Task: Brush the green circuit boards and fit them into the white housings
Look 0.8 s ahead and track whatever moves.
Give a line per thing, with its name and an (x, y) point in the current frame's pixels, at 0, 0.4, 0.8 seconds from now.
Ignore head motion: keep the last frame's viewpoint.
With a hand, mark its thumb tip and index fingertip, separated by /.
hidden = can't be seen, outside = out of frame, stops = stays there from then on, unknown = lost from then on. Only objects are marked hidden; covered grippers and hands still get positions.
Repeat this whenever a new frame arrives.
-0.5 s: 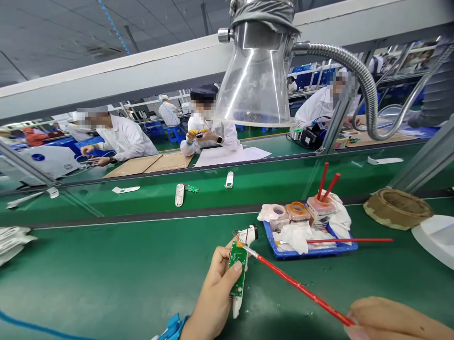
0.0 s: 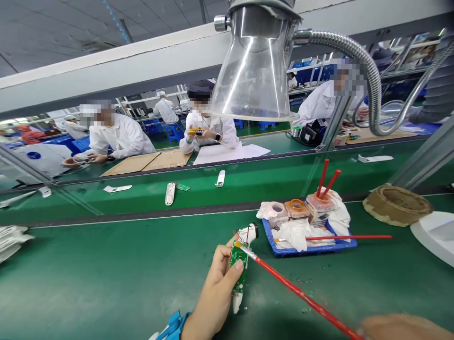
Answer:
green circuit board with white housing: (240, 267) (227, 261) (227, 259)
left hand: (239, 259)/(237, 261) (227, 252)/(224, 252) (223, 246)/(222, 246)

